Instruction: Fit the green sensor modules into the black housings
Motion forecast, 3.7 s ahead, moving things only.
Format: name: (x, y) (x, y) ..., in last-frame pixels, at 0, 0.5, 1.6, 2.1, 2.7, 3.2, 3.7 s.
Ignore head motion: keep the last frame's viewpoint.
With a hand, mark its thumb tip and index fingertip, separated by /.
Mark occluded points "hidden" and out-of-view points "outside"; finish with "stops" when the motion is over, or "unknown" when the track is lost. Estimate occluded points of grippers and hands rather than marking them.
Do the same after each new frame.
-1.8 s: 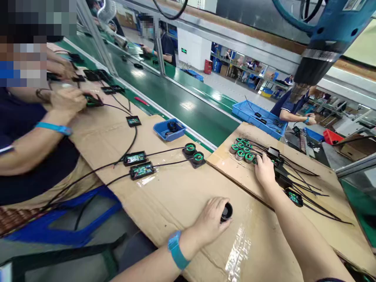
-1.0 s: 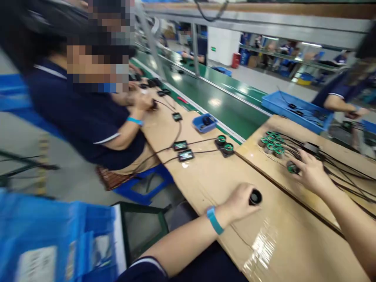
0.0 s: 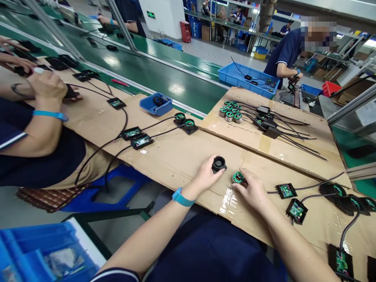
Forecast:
black plastic housing: (219, 164) (218, 165) (220, 167) (219, 166) (220, 169) (225, 158) (219, 161)
green sensor module with cable: (238, 178) (238, 178) (223, 165) (222, 166) (221, 168) (228, 157) (222, 160)
left hand: (223, 168)/(219, 155) (231, 191)/(236, 175) (218, 169)/(220, 159) (214, 169)/(219, 158) (220, 172)/(222, 163) (216, 181)/(209, 152) (196, 172)/(199, 153)
right hand: (234, 185)/(237, 169) (235, 182)/(236, 173) (219, 169)/(222, 160) (220, 170)/(223, 162) (217, 174)/(222, 165) (223, 163)/(226, 154) (217, 164)/(219, 159)

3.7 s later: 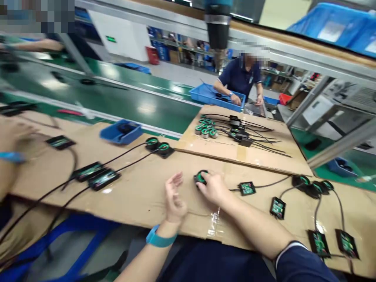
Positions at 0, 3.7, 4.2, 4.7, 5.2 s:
right hand: (198, 182)/(200, 176) (218, 180)/(219, 178) (224, 155)/(221, 152) (220, 131)/(218, 129) (218, 137)/(217, 136)

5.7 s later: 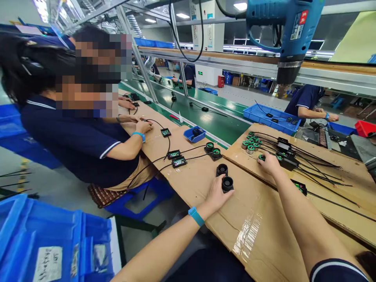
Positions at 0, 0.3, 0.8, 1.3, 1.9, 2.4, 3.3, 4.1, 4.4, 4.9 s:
black plastic housing: (227, 184) (231, 189) (232, 190) (235, 191) (234, 197) (236, 197) (236, 179) (220, 169) (215, 167) (216, 166)
green sensor module with cable: (262, 158) (257, 178) (249, 204) (251, 193) (238, 195) (238, 196) (239, 176) (221, 165) (216, 162) (217, 162)
left hand: (232, 192)/(226, 177) (236, 196)/(231, 183) (235, 197)/(231, 184) (235, 198)/(234, 185) (233, 201)/(237, 187) (236, 207)/(236, 187) (234, 213)/(231, 185) (186, 183)/(182, 180) (191, 166)/(186, 161) (226, 179)/(228, 172)
right hand: (260, 159)/(262, 157) (251, 180)/(256, 176) (249, 208)/(247, 199) (247, 199)/(252, 189) (235, 198)/(238, 189) (235, 198)/(237, 188) (232, 181)/(236, 176) (211, 163)/(213, 161) (222, 153)/(227, 153) (252, 152)/(248, 150)

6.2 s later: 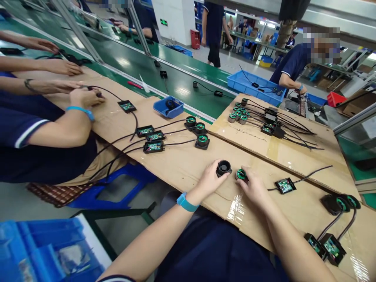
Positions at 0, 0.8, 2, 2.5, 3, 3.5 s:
black plastic housing: (223, 168) (223, 173) (222, 172) (230, 166) (233, 171) (237, 168)
green sensor module with cable: (241, 174) (229, 171) (224, 169) (234, 163) (234, 168) (245, 166)
left hand: (228, 173)/(225, 161) (226, 177)/(227, 164) (223, 178)/(227, 164) (218, 177)/(212, 155) (233, 180)/(227, 158) (238, 170)/(236, 158)
right hand: (238, 178)/(240, 168) (228, 175)/(230, 166) (223, 176)/(222, 167) (231, 168)/(233, 161) (254, 186)/(260, 166) (269, 237)/(267, 215)

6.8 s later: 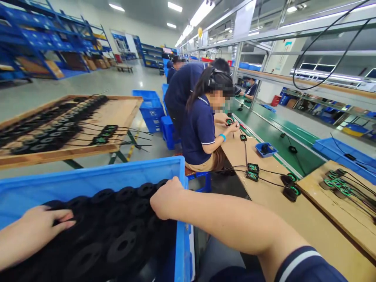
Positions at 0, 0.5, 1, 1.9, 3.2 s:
black plastic housing: hidden hidden (309, 223) (319, 217) (319, 217)
black plastic housing: hidden hidden hidden (289, 218) (322, 268)
green sensor module with cable: hidden hidden (360, 196) (345, 190) (350, 273)

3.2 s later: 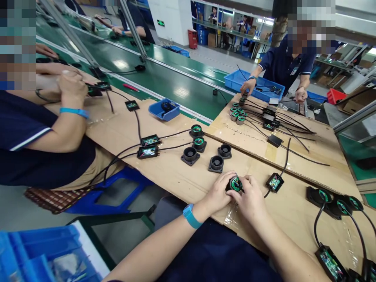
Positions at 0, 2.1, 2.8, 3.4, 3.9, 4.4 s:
black plastic housing: (216, 164) (216, 164) (217, 162) (223, 174) (230, 183) (232, 184)
black plastic housing: (232, 186) (302, 192) hidden hidden (309, 195) (309, 195)
green sensor module with cable: (236, 184) (309, 190) hidden hidden (314, 192) (314, 192)
green sensor module with cable: (240, 119) (240, 119) (230, 119) outside (259, 190) (248, 183)
right hand: (231, 189)/(236, 179) (302, 189)/(309, 189) (234, 123)/(230, 117) (319, 135)/(357, 107) (245, 194)/(247, 178) (245, 185)/(252, 174)

